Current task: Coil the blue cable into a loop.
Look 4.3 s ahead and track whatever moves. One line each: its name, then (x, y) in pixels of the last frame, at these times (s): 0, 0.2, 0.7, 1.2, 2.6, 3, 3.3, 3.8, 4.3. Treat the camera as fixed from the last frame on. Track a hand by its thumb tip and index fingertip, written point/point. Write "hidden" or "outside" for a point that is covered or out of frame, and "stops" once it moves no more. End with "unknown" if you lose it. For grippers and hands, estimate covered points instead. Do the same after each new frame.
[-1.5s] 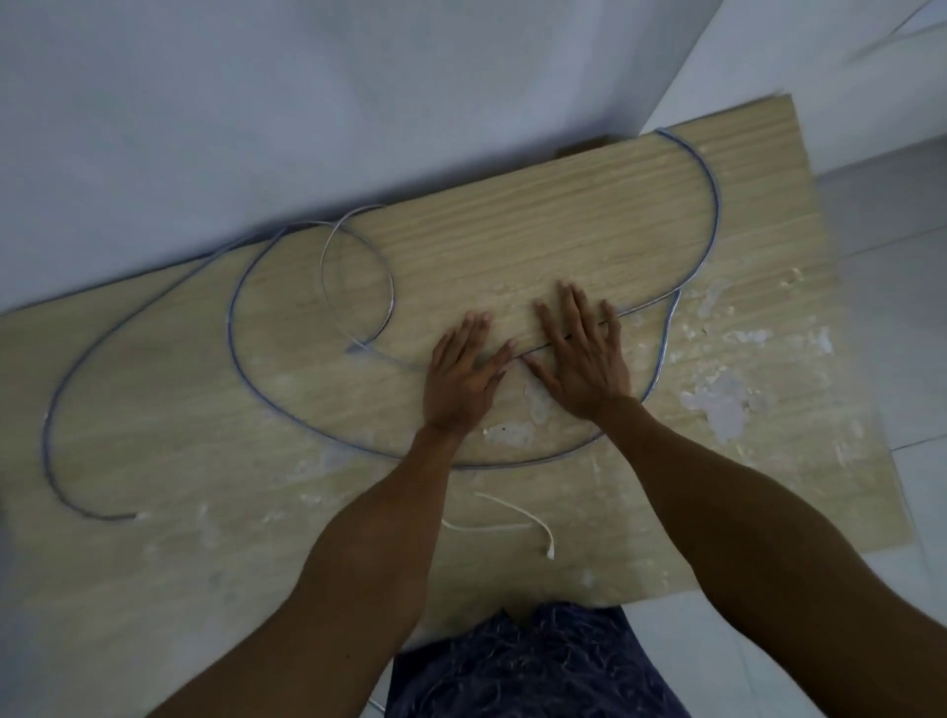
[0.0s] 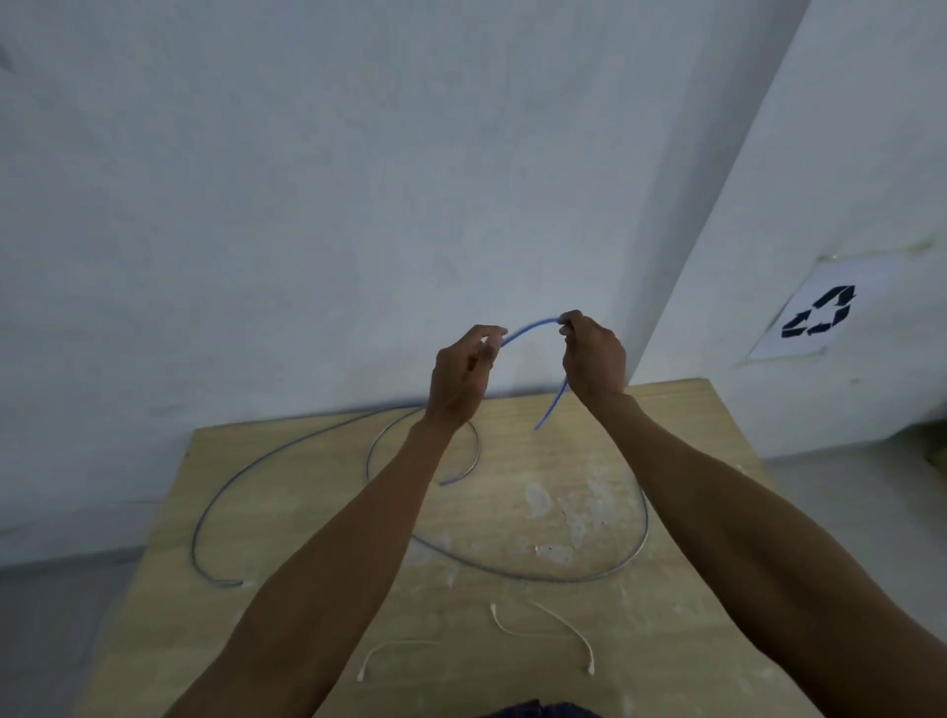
blue cable: (533, 324) (513, 306) (458, 265) (448, 283) (469, 302) (449, 310) (417, 331) (348, 304) (369, 307)
left hand: (493, 334)/(505, 338) (470, 313)/(482, 321) (406, 283)/(422, 285) (440, 314)/(455, 314) (438, 271)/(449, 256) (428, 272)/(437, 257) (381, 302)/(389, 282) (296, 283)/(293, 262) (304, 299)/(303, 276)
right hand: (581, 337)/(567, 323) (555, 334)/(549, 325) (531, 321)/(525, 329) (530, 264)/(524, 278) (491, 262)/(485, 255) (476, 274)/(479, 264) (437, 289)/(439, 280) (395, 375)/(386, 423) (391, 390)/(392, 391)

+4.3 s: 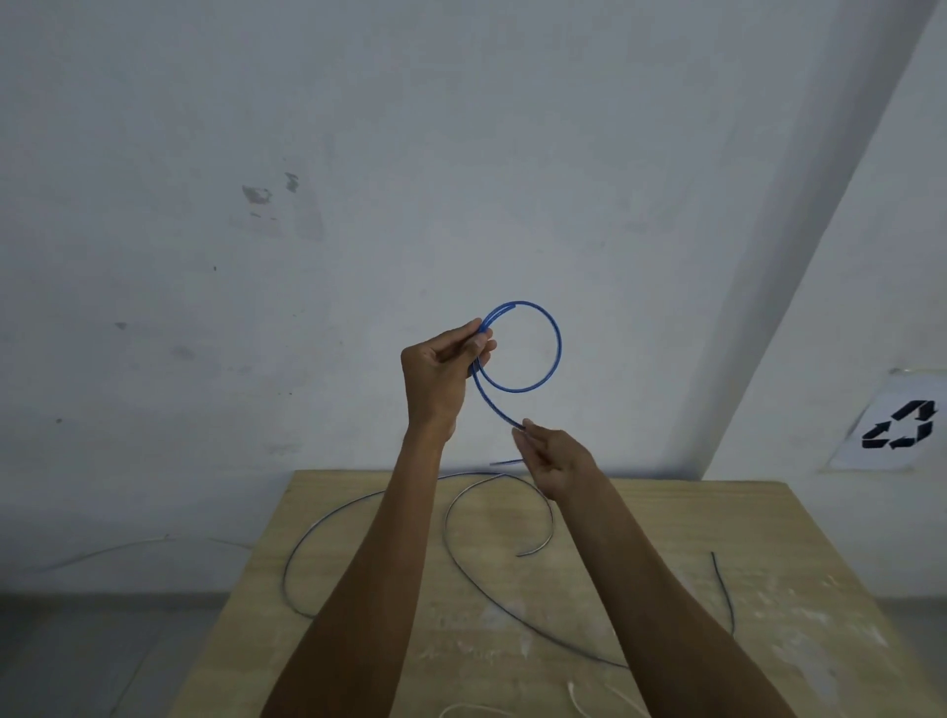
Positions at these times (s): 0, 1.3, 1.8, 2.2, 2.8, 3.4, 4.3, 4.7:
blue cable: (509, 358) (504, 414) (513, 423) (516, 425) (515, 437) (511, 438) (492, 383) (495, 396)
left hand: (480, 341)/(478, 326) (473, 394)/(478, 380) (482, 395)/(490, 380) (489, 397)/(493, 383) (492, 404)/(496, 387) (489, 398)/(494, 383) (454, 369)/(448, 357) (458, 379)/(456, 366)
right hand: (517, 426)/(516, 428) (543, 378)/(535, 371) (536, 382)/(532, 379) (531, 390)/(534, 383) (534, 399)/(536, 391) (527, 398)/(532, 387) (553, 433)/(560, 423) (554, 412)/(563, 398)

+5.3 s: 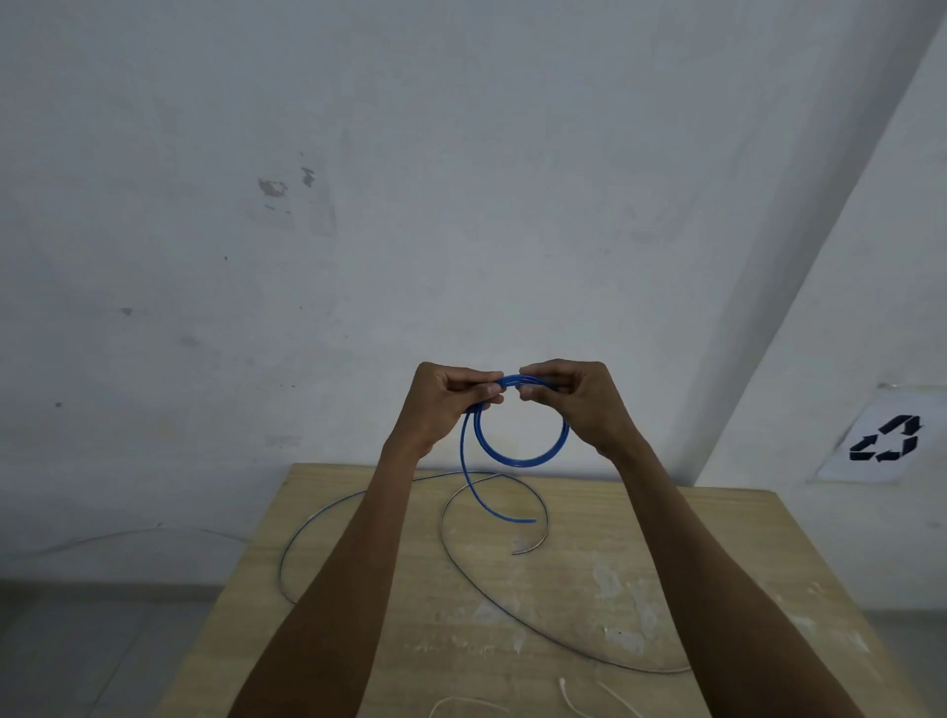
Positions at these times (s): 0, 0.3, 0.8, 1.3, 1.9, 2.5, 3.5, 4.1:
left hand: (493, 389)/(497, 376) (494, 398)/(498, 384) (478, 386)/(481, 373) (498, 399)/(498, 384) (476, 391)/(478, 370) (486, 399)/(488, 381) (483, 405)/(493, 390) (489, 408)/(490, 388)
right hand: (523, 393)/(524, 376) (528, 402)/(527, 386) (536, 399)/(535, 384) (545, 388)/(542, 378) (545, 393)/(543, 374) (539, 399)/(537, 394) (540, 409)/(541, 396) (538, 394)/(539, 387)

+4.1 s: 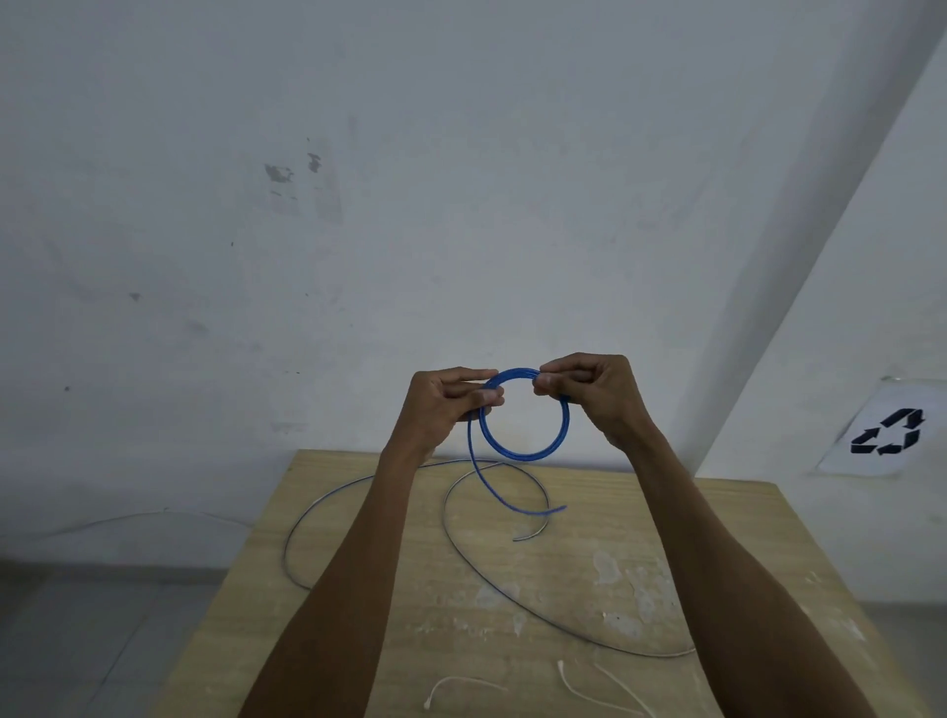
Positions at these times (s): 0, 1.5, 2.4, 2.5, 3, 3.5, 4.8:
blue cable: (522, 417) (519, 387) (525, 426) (526, 430) (531, 428) (520, 420) (515, 387)
left hand: (493, 394)/(494, 374) (479, 380)/(477, 363) (475, 385)/(484, 371) (472, 386)/(481, 372) (472, 403)/(479, 400) (494, 398)/(498, 379) (482, 373)/(481, 355)
right hand: (542, 380)/(543, 373) (575, 377)/(608, 359) (537, 392)/(535, 379) (538, 395)/(536, 384) (545, 395)/(546, 387) (547, 401)/(543, 389) (527, 417)/(531, 394)

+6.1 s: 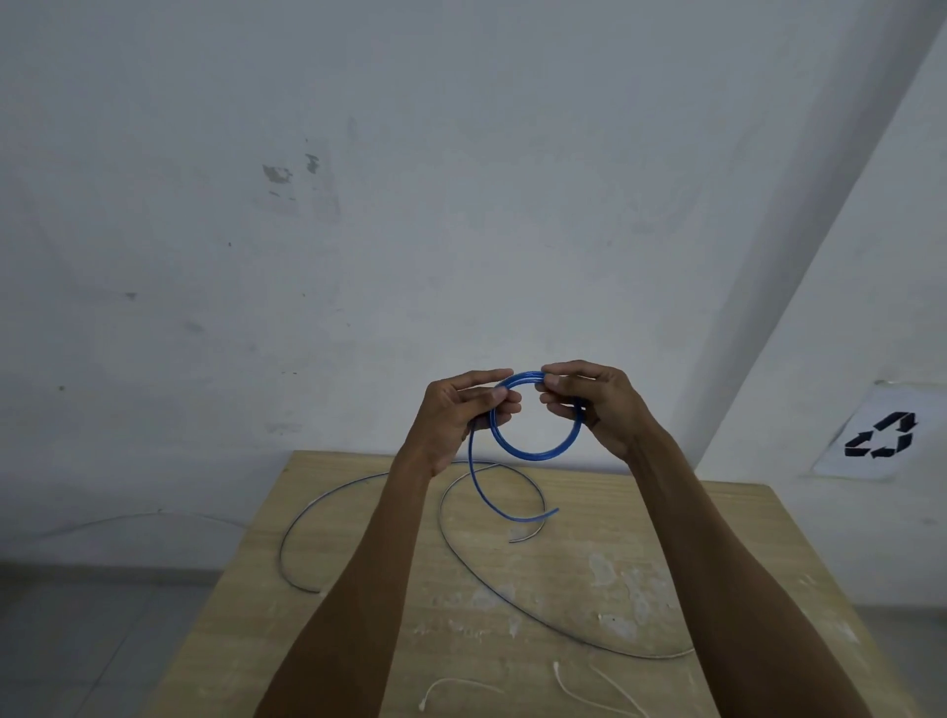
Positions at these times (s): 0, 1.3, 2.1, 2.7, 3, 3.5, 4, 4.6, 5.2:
blue cable: (533, 419) (517, 437) (518, 362) (524, 378) (522, 373) (529, 385) (544, 387) (547, 410) (594, 435)
left hand: (501, 395)/(510, 377) (495, 401)/(508, 400) (482, 362)/(481, 352) (482, 372)/(482, 358) (477, 362)/(476, 351) (492, 369)/(490, 357) (505, 373)/(508, 360) (507, 389)/(514, 375) (555, 407)/(568, 398)
right hand: (552, 383)/(542, 374) (538, 402)/(536, 396) (547, 425)/(554, 423) (573, 381)/(566, 361) (571, 379)/(572, 359) (569, 381)/(567, 367) (590, 367)/(577, 352) (570, 373)/(562, 370) (612, 400)/(611, 407)

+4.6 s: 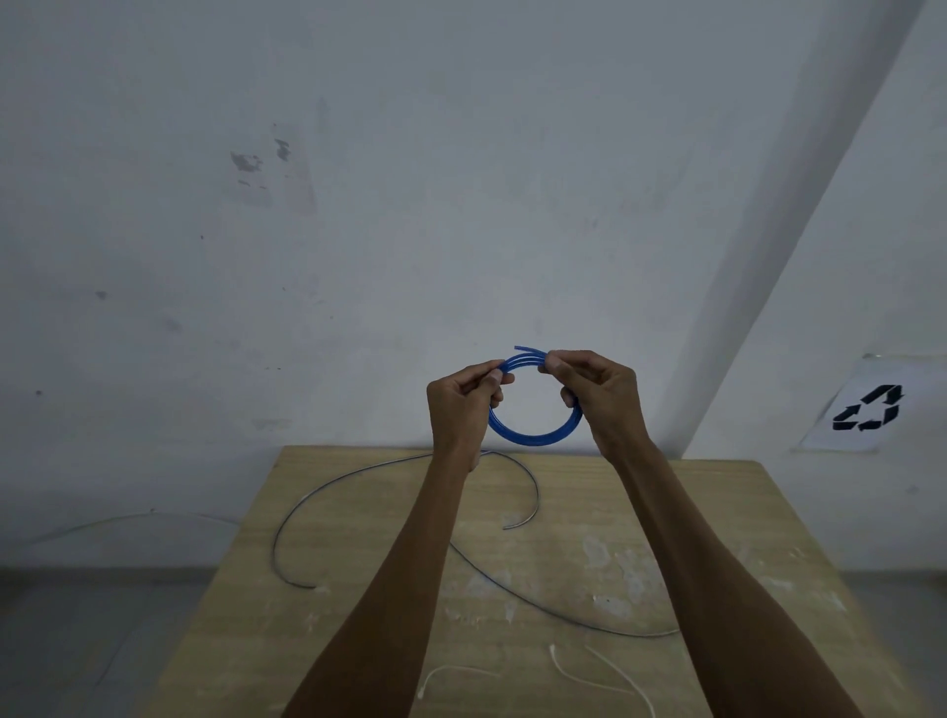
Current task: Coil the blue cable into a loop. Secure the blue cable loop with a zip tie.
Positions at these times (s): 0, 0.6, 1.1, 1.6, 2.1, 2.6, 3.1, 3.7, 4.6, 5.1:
blue cable: (534, 400) (582, 423) (625, 437) (616, 487) (598, 538) (616, 586) (622, 572) (607, 586) (650, 533) (640, 507)
white zip tie: (627, 678) (627, 678) (627, 678) (627, 678) (627, 678) (627, 678) (627, 678) (635, 682) (665, 493) (647, 461)
left hand: (493, 379)/(500, 364) (543, 395)/(556, 386) (599, 393)/(607, 394) (599, 444)/(606, 448) (587, 498)/(590, 498) (607, 545)/(603, 541) (614, 534)/(610, 528) (596, 550)/(591, 544) (653, 493)/(655, 489) (636, 464)/(638, 461)
right hand: (557, 361)/(549, 359) (600, 387)/(600, 393) (640, 411)/(638, 409) (628, 460)/(624, 454) (609, 512)/(606, 503) (629, 558)/(626, 549) (639, 543)/(634, 533) outside/(651, 716) (677, 491)/(669, 490) (651, 454)/(646, 449)

